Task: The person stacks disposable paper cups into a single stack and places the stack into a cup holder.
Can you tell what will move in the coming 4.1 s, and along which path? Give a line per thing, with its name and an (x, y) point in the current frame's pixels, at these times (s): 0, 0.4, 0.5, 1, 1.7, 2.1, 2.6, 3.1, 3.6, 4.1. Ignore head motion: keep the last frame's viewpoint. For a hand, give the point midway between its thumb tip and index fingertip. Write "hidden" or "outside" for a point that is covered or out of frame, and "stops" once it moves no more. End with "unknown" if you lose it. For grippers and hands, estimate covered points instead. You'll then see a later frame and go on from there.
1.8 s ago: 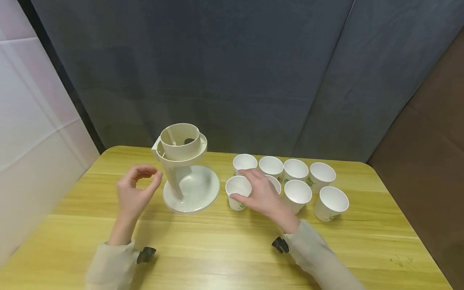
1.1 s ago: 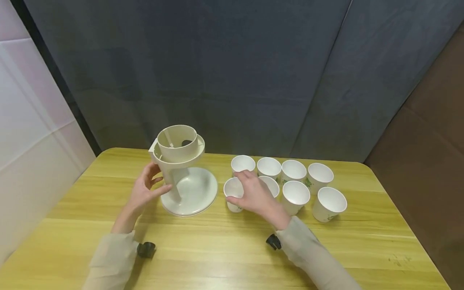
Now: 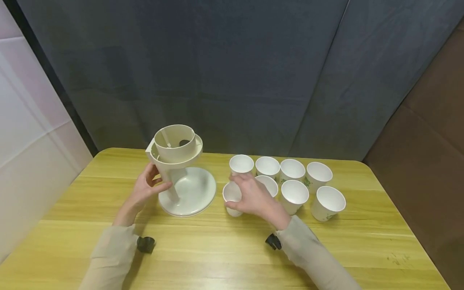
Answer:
cream plastic cup holder: (178, 166) (178, 169) (177, 170) (176, 174) stops
white paper cup: (233, 198) (234, 205) (235, 207) (237, 214) (243, 220) stops
left hand: (159, 172) (160, 174) (159, 175) (158, 179) (156, 185) (148, 202) (185, 214) (220, 214) (229, 213) (233, 215)
right hand: (218, 190) (219, 198) (220, 200) (222, 208) (228, 214) (242, 211) (266, 206) (288, 199) (316, 193) (321, 194)

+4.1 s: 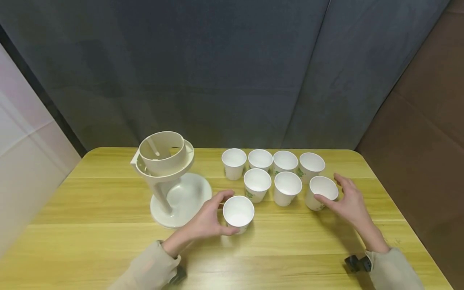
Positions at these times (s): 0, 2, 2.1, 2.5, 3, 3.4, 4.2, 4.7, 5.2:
white paper cup: (322, 193) (314, 209) (313, 211) (301, 214) (270, 203) (246, 197) (239, 208) stops
right hand: (315, 185) (304, 206) (302, 207) (289, 210) (259, 199) (236, 194) (226, 209) (225, 212) (235, 209)

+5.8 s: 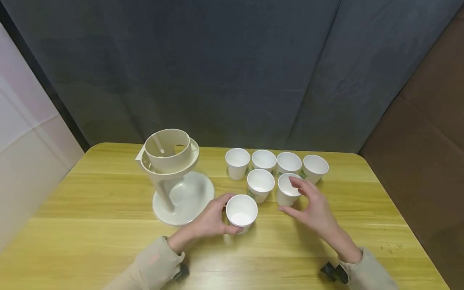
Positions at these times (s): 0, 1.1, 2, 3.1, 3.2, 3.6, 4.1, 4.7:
white paper cup: (241, 211) (242, 212) (241, 211) (242, 211) (241, 211) (242, 211) (237, 220) (239, 223)
white paper cup: (289, 189) (290, 189) (294, 194) (280, 205) (279, 203) (267, 193) (243, 198) (240, 206)
right hand: (274, 193) (280, 185) (284, 191) (272, 203) (270, 201) (258, 193) (234, 196) (230, 205)

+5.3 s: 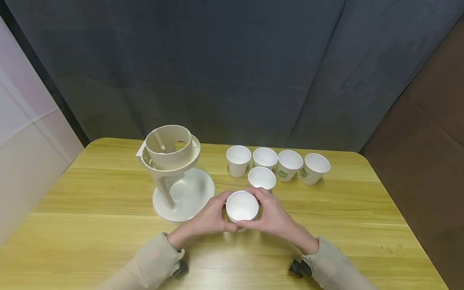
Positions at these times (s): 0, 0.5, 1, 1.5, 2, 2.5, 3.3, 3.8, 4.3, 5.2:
white paper cup: (262, 179) (262, 179) (262, 179) (262, 183) (262, 183) (262, 183) (276, 188) (281, 198) (285, 207) (261, 193)
right hand: (229, 208) (234, 202) (253, 183) (255, 179) (250, 179) (249, 179) (264, 184) (269, 195) (272, 203) (246, 189)

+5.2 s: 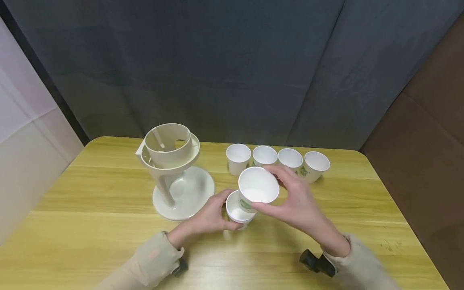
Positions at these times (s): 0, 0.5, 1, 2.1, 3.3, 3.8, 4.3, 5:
white paper cup: (257, 189) (247, 191) (245, 195) (242, 205) stops
right hand: (245, 187) (235, 189) (233, 193) (230, 204) (256, 193) (280, 192) (300, 189) (316, 179)

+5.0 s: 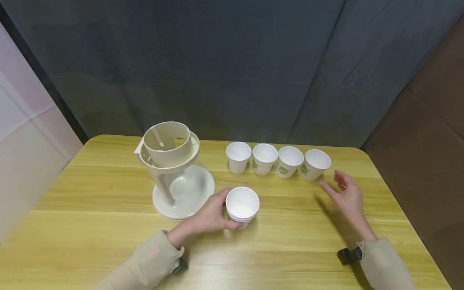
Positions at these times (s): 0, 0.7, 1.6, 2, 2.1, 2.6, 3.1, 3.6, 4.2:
white paper cup: (316, 164) (316, 164) (316, 165) (317, 166) (318, 166) (321, 174) (322, 181) (315, 189) (303, 197)
right hand: (317, 178) (312, 163) (308, 160) (309, 162) (310, 162) (314, 171) (315, 179) (307, 187) (296, 194)

